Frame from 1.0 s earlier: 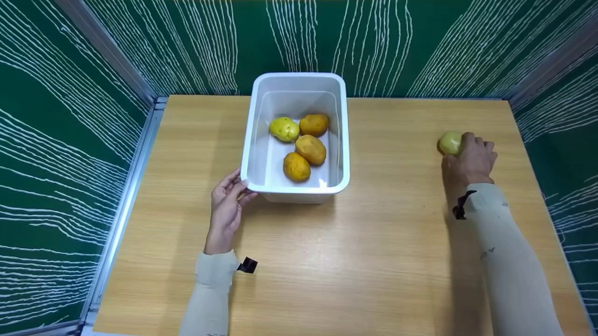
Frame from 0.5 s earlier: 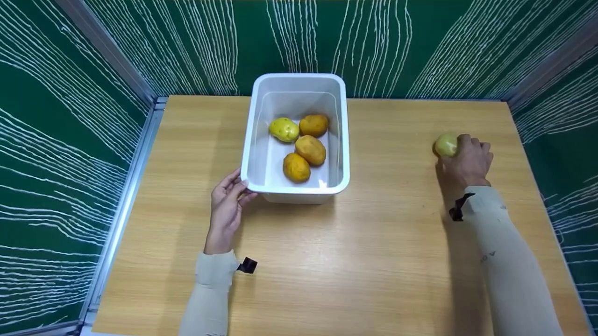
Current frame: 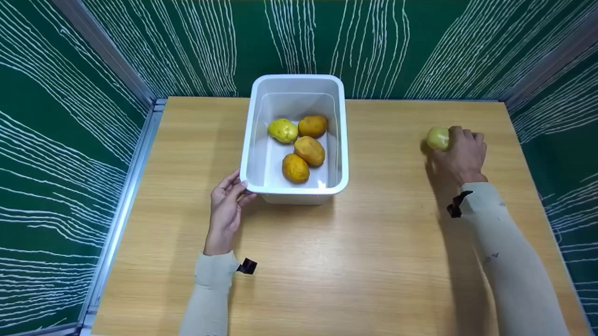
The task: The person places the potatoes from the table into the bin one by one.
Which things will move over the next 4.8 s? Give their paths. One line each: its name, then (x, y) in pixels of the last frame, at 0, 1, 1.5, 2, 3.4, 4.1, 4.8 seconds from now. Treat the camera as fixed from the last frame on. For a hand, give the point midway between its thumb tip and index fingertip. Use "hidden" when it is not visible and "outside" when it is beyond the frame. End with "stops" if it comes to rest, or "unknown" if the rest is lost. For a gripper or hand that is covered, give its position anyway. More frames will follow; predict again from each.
pale green potato: (442, 139) (417, 118) (401, 111) (380, 101) (328, 100) (311, 108) (301, 111)
right hand: (450, 138) (431, 120) (414, 111) (394, 102) (340, 100) (324, 109) (314, 111)

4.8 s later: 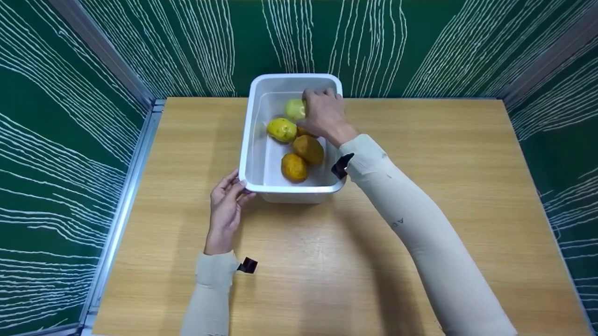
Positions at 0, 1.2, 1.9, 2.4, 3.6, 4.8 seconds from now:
pale green potato: (299, 110) (278, 133) (275, 140) (271, 150) (274, 154) (274, 154)
right hand: (312, 110) (292, 132) (288, 140) (286, 144) (311, 122) (372, 114)

